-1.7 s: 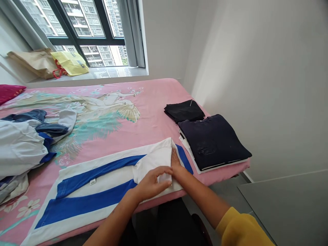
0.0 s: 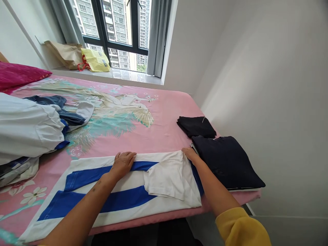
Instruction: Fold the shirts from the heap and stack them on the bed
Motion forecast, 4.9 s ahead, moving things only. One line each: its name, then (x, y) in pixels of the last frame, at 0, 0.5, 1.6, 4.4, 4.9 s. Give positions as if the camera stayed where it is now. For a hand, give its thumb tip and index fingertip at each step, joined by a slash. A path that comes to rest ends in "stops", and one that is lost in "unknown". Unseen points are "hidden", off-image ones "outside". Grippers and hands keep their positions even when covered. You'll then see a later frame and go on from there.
white polo shirt with blue collar: (123, 188) (124, 188) (140, 195) (167, 179) (167, 179)
left hand: (133, 157)/(136, 155) (135, 153)/(133, 153) (44, 214)/(39, 200) (183, 174)/(179, 162) (185, 174)/(181, 162)
right hand: (182, 150)/(182, 154) (183, 151)/(182, 147) (83, 222)/(86, 199) unknown

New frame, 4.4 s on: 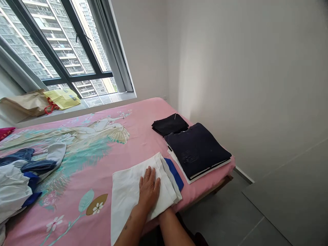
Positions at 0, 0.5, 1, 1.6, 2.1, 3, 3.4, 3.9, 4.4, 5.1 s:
white polo shirt with blue collar: (143, 191) (144, 191) (144, 191) (144, 193) (143, 192) (143, 197) (144, 198) (141, 199) (99, 166) (114, 192)
left hand: (157, 179)/(154, 169) (160, 179)/(157, 168) (156, 179)/(155, 168) (169, 191)/(163, 174) (142, 197)/(139, 185) (128, 235)/(125, 213) outside/(116, 228) (117, 237)/(116, 241) (64, 176)/(71, 171) (91, 240)/(102, 226)

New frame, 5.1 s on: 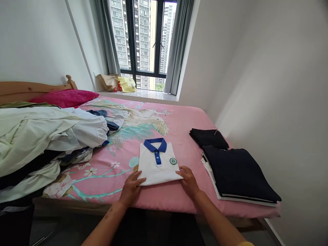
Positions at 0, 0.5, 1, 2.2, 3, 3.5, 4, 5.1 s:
white polo shirt with blue collar: (158, 163) (159, 185) (159, 183) (158, 186) stops
left hand: (138, 184)/(145, 180) (130, 211)/(138, 202) (139, 202)/(135, 187) (143, 169)/(144, 160) (141, 162)/(142, 157) (139, 155)/(139, 155) (138, 155)/(139, 157) (140, 158)/(140, 159)
right hand: (183, 177)/(176, 172) (190, 201)/(183, 197) (175, 202)/(180, 188) (168, 172)/(169, 163) (174, 159)/(173, 155) (176, 153)/(175, 152) (174, 155)/(174, 157) (179, 155)/(178, 159)

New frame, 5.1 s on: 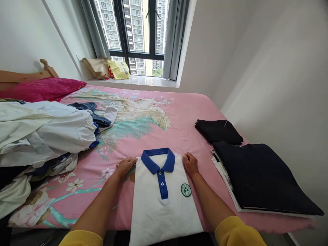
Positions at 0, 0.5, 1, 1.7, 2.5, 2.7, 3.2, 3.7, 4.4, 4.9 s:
white polo shirt with blue collar: (163, 198) (164, 197) (163, 198) (164, 197) (163, 196) (164, 197) (165, 201) (166, 205) (166, 212) (165, 210)
left hand: (137, 164)/(137, 164) (138, 159)/(137, 163) (137, 159)/(138, 163) (138, 160)/(135, 163) (139, 191)/(134, 177) (152, 210)/(153, 192) outside/(135, 236) (138, 242)/(140, 234) outside/(143, 242) (139, 224)/(145, 209)
right hand: (185, 156)/(184, 160) (181, 156)/(183, 163) (180, 156)/(183, 163) (181, 157)/(184, 162) (185, 189)/(187, 175) (180, 204)/(181, 186) outside/(200, 239) (199, 234)/(194, 230) (198, 231)/(194, 220) (198, 230)/(193, 212)

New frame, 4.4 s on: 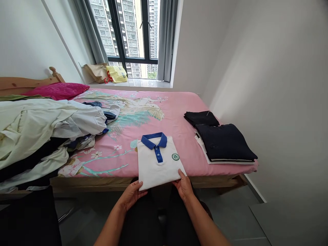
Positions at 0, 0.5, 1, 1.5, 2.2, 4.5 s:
white polo shirt with blue collar: (159, 162) (159, 161) (165, 159) (208, 131) (236, 126) hidden
left hand: (143, 180)/(146, 178) (143, 166)/(146, 163) (148, 168)/(149, 163) (175, 137)/(174, 132) (218, 136)/(215, 137) (122, 197)/(122, 189)
right hand: (178, 168)/(178, 167) (178, 167)/(177, 162) (185, 160)/(181, 156) (225, 126)/(219, 124) (252, 140)/(250, 141) (143, 163)/(146, 155)

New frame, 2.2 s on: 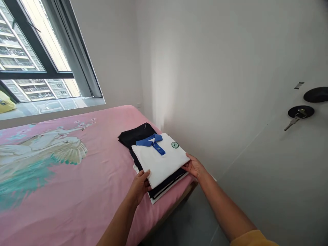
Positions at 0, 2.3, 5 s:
white polo shirt with blue collar: (161, 156) hidden (147, 214)
right hand: (185, 156)/(185, 157) outside outside

